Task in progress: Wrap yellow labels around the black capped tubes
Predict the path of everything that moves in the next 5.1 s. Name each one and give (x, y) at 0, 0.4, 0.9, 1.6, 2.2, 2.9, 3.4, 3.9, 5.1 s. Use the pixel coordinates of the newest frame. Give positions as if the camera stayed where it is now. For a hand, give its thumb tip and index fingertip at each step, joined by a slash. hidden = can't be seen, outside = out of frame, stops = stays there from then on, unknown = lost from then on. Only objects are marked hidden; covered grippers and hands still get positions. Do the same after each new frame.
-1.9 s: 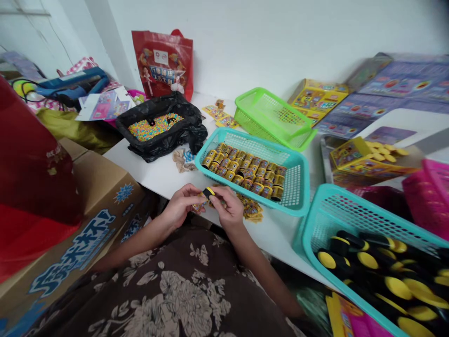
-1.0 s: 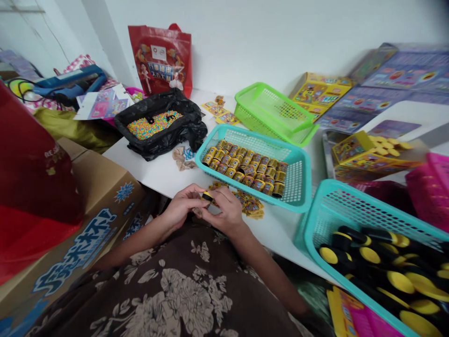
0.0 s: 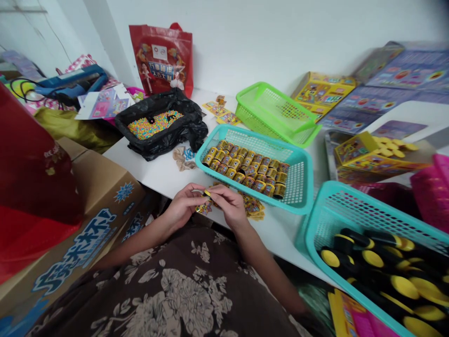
black tube with yellow cap: (206, 197) (206, 198) (203, 201) (204, 201) (205, 204) (207, 201) (237, 188) hidden hidden
yellow printed label: (203, 207) (204, 203) (202, 206) (202, 206) (201, 206) (204, 198) (236, 190) hidden hidden
left hand: (208, 200)/(206, 190) (207, 196)/(205, 191) (205, 193)/(201, 195) (204, 194)/(200, 196) (204, 201)/(204, 195) (206, 194)/(203, 195) (238, 193)/(237, 179) (269, 175)/(266, 171) (222, 188)/(211, 191)
right hand: (211, 194)/(208, 193) (211, 195)/(209, 194) (208, 197)/(208, 199) (208, 198)/(207, 201) (207, 205)/(203, 197) (203, 207)/(206, 194) (244, 196)/(245, 191) (242, 217)/(239, 223) (262, 216)/(259, 223)

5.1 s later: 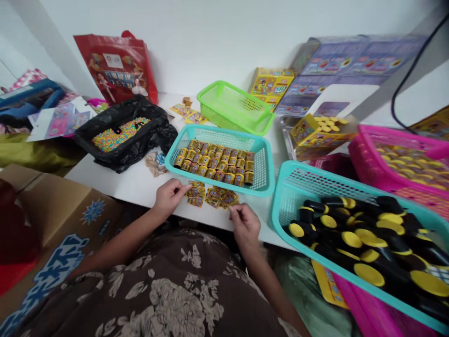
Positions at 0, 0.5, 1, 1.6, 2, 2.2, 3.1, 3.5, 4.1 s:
black tube with yellow cap: hidden hidden hidden hidden (314, 212) (240, 217) (197, 208) (198, 207) (202, 206)
left hand: (192, 188)/(182, 193) (164, 174)/(157, 170) (164, 175)/(161, 172) (191, 187)/(184, 188) (195, 190)/(190, 188) (197, 190)/(192, 194) (194, 195)/(190, 197) (196, 199)/(193, 204) (197, 209)/(191, 207)
right hand: (232, 206)/(231, 214) (227, 209)/(228, 218) (308, 230)/(305, 234) (288, 229)/(292, 229) (304, 208)/(318, 209) (239, 218)/(244, 207) (195, 203)/(198, 197) (199, 202)/(203, 205) (204, 204)/(207, 200)

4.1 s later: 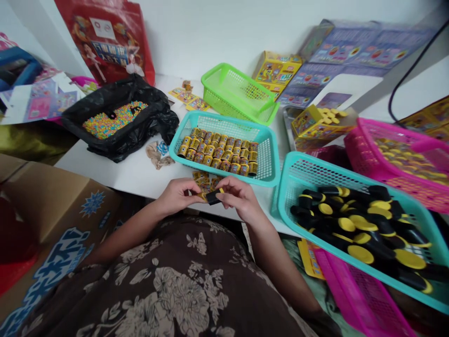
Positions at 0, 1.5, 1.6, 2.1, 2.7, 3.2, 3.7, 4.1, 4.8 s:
black tube with yellow cap: (215, 197) hidden hidden hidden (189, 195) (201, 186) (205, 185) (205, 187) (204, 192)
yellow printed label: (203, 196) hidden hidden hidden (178, 201) (189, 191) (192, 190) (193, 192) (192, 195)

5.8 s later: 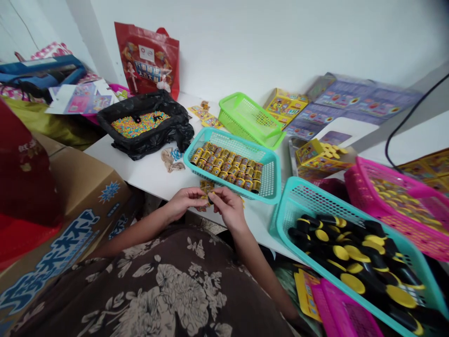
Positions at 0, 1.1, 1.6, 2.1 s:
left hand: (208, 202)/(207, 198) (209, 190)/(207, 193) (210, 192)/(204, 195) (211, 196)/(208, 195)
right hand: (209, 194)/(210, 196) (208, 199)/(207, 192) (210, 199)/(209, 200) (218, 200)/(216, 189)

